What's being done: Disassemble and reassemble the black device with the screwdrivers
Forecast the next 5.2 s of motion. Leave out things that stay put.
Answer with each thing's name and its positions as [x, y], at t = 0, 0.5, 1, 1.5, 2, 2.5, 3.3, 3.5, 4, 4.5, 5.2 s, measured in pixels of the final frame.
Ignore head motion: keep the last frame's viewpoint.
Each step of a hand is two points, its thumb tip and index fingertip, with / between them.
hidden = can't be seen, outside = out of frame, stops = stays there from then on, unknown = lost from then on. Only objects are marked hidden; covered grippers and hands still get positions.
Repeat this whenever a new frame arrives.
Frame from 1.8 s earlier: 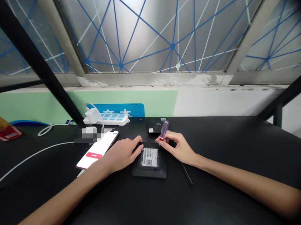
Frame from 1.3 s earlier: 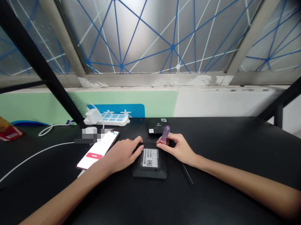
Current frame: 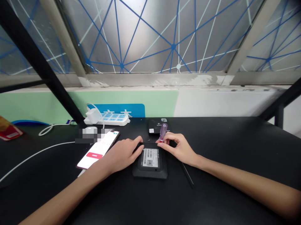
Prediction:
purple-handled screwdriver: [163, 134] [161, 134] [161, 133] [162, 132] [163, 136] [164, 132] [161, 132] [163, 132] [167, 129] [164, 132] [161, 135]
right hand: [159, 144]/[159, 146] [159, 145]/[160, 146] [159, 144]/[159, 144] [160, 142]/[158, 143] [157, 146]/[160, 144] [159, 143]/[158, 145] [160, 143]/[160, 142] [161, 142]/[159, 141] [162, 139]/[161, 138] [160, 144]/[158, 142] [158, 145]/[159, 146]

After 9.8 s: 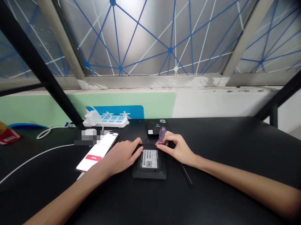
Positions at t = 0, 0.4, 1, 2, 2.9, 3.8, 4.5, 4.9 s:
purple-handled screwdriver: [162, 136] [164, 137] [163, 135] [161, 135] [161, 133] [162, 135] [165, 130] [163, 134]

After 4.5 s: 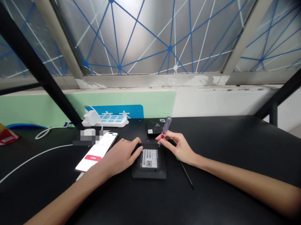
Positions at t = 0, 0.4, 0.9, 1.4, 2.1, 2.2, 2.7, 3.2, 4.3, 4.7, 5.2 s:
purple-handled screwdriver: [165, 129] [163, 134] [162, 132] [163, 134] [161, 133] [163, 135] [159, 135] [159, 133] [162, 135] [162, 134] [165, 131]
right hand: [161, 140]/[157, 141] [158, 145]/[159, 146] [158, 144]/[157, 147] [157, 146]/[160, 145] [157, 145]/[156, 146] [156, 147]/[158, 145] [157, 147]/[156, 146] [158, 145]/[156, 146] [157, 146]/[158, 144] [157, 145]/[157, 146] [160, 141]/[157, 141]

